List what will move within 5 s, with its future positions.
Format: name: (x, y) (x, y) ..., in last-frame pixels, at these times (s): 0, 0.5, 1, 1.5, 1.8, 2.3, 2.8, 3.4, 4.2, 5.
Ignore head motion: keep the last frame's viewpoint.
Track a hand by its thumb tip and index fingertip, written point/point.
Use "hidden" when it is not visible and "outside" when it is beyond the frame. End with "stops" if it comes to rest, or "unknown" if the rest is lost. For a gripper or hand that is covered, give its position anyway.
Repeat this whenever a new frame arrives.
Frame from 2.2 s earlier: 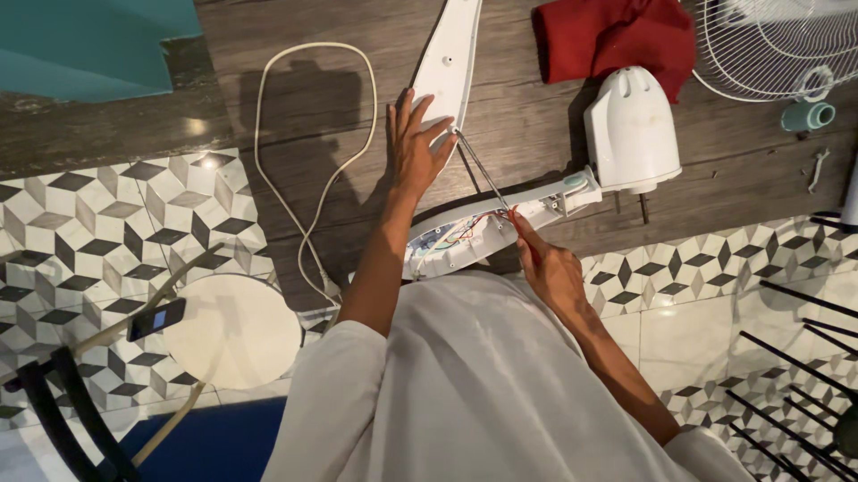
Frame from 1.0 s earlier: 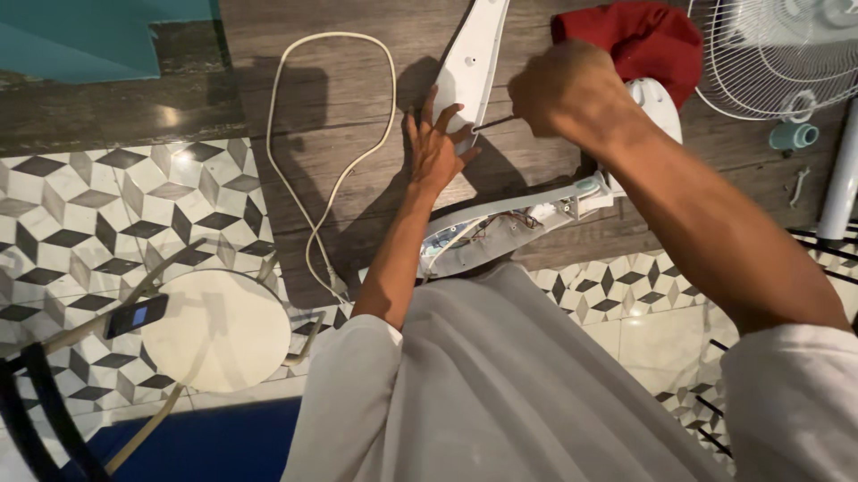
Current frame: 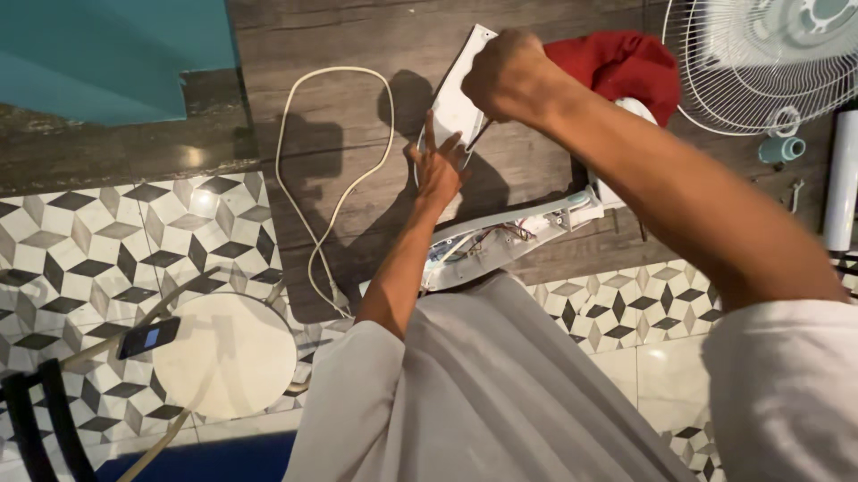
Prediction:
white tapered plastic cover panel: (457, 104) (467, 103) (463, 79) (471, 77) (474, 82) (469, 98) (473, 99) (473, 99) (478, 107) (454, 80)
long red-handled screwdriver: (488, 123) (518, 146) (574, 181) (523, 204) (549, 191) (508, 173) (509, 167) (500, 189) (548, 175) (553, 183)
left hand: (468, 174)/(463, 149) (468, 169)/(465, 138) (468, 156)/(467, 132) (469, 156)/(445, 99) (472, 161)/(445, 96) (440, 146)/(418, 122) (433, 140)/(428, 123) (437, 129)/(430, 118) (435, 113)/(435, 108) (416, 98)/(412, 105)
right hand: (502, 100)/(498, 94) (525, 130)/(525, 133) (580, 211)/(576, 180) (534, 240)/(528, 210) (552, 232)/(556, 198) (530, 213)/(526, 183) (529, 215)/(526, 185) (520, 227)/(514, 198) (555, 216)/(562, 190) (556, 228)/(566, 202)

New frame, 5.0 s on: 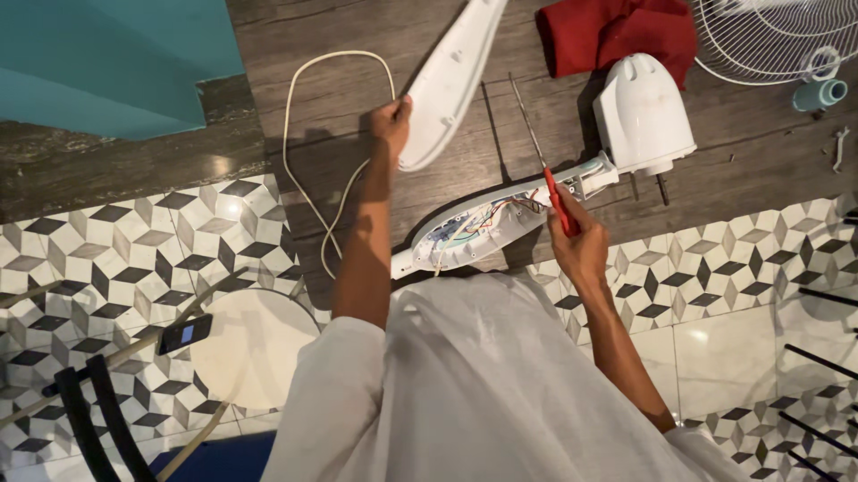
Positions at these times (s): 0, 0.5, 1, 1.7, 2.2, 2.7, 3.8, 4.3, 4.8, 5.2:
white tapered plastic cover panel: (445, 78) (485, 119) (490, 118) (485, 113) (483, 116) stops
long red-handled screwdriver: (544, 166) (553, 209) (547, 227) (543, 221) (541, 214) (547, 185) (564, 159) (557, 197) (558, 177) (509, 140)
left hand: (409, 98)/(408, 107) (452, 127)/(444, 124) (482, 158)/(476, 138) (491, 180)/(488, 162) (489, 179)/(486, 161) (487, 180)/(484, 163) (489, 182)/(486, 171) (488, 178)/(485, 166) (486, 191)/(485, 170) (485, 192)/(483, 173)
right hand: (551, 211)/(560, 184) (554, 252)/(555, 232) (547, 247)/(545, 217) (555, 243)/(547, 218) (555, 234)/(548, 212) (554, 193)/(543, 183) (580, 174)/(562, 157) (564, 208)/(558, 191) (555, 180)/(544, 172) (525, 144)/(523, 138)

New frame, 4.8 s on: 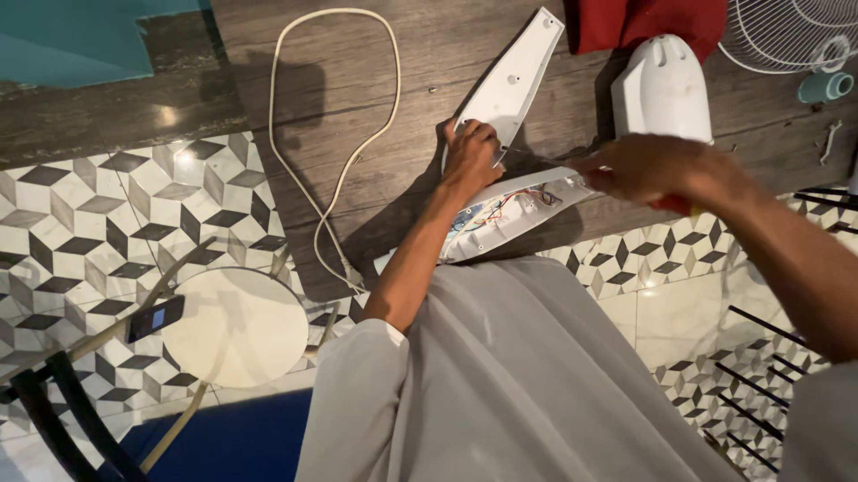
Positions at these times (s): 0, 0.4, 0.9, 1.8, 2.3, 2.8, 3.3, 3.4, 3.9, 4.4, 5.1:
white tapered plastic cover panel: (505, 91) (503, 91) (506, 88) (518, 86) (532, 83) (527, 81) (521, 78) (520, 82) (516, 91) (515, 98) (519, 108)
long red-handled screwdriver: (590, 173) (543, 130) (617, 153) (593, 207) (574, 232) (582, 219) (564, 242) (560, 240) (555, 233) (565, 219) (561, 208)
left hand: (498, 171)/(499, 149) (496, 172)/(495, 151) (508, 161)/(491, 150) (498, 159)/(485, 156) (505, 159)/(492, 152) (503, 168)/(497, 151) (493, 158)/(500, 142) (491, 156)/(499, 143) (486, 160)/(492, 151) (490, 175)/(493, 160) (485, 168)/(462, 111)
right hand: (588, 178)/(572, 164) (562, 137)/(558, 128) (627, 192)/(618, 153) (592, 243)/(603, 211) (573, 261)/(580, 231) (577, 254)/(589, 223) (572, 271)/(565, 236) (566, 269)/(559, 235) (563, 258)/(556, 227) (580, 241)/(562, 210) (582, 245)/(562, 198)

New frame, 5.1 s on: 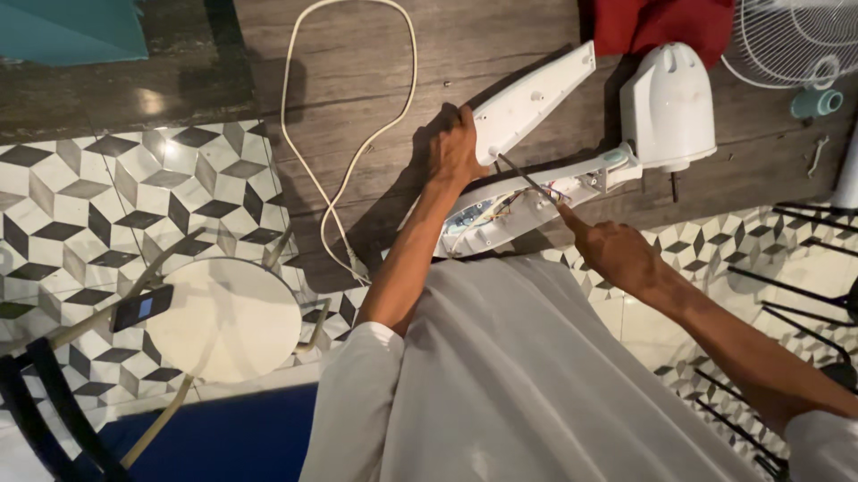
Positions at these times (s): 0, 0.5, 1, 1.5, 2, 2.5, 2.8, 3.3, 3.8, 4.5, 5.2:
white tapered plastic cover panel: (520, 108) (515, 97) (522, 108) (522, 103) (524, 105) (524, 105) (533, 102) (533, 87) (534, 87) (549, 79) (449, 57)
long red-handled screwdriver: (562, 208) (558, 205) (564, 196) (555, 197) (562, 200) (566, 208) (561, 212) (566, 200) (554, 208) (569, 213) (603, 198)
left hand: (484, 168)/(463, 110) (489, 168)/(465, 120) (484, 172)/(472, 125) (477, 159)/(474, 115) (479, 161)/(471, 104) (470, 161)/(465, 102) (480, 165)/(471, 106) (482, 157)/(463, 105) (485, 154)/(473, 105) (494, 141)/(483, 88) (466, 124)/(426, 91)
right hand: (583, 245)/(563, 197) (581, 242)/(562, 194) (584, 220)/(558, 185) (586, 234)/(556, 185) (576, 223)/(558, 194) (576, 233)/(560, 194) (591, 241)/(562, 200) (581, 228)/(571, 197) (560, 238)/(554, 203) (570, 242)/(561, 211) (597, 227)/(598, 199)

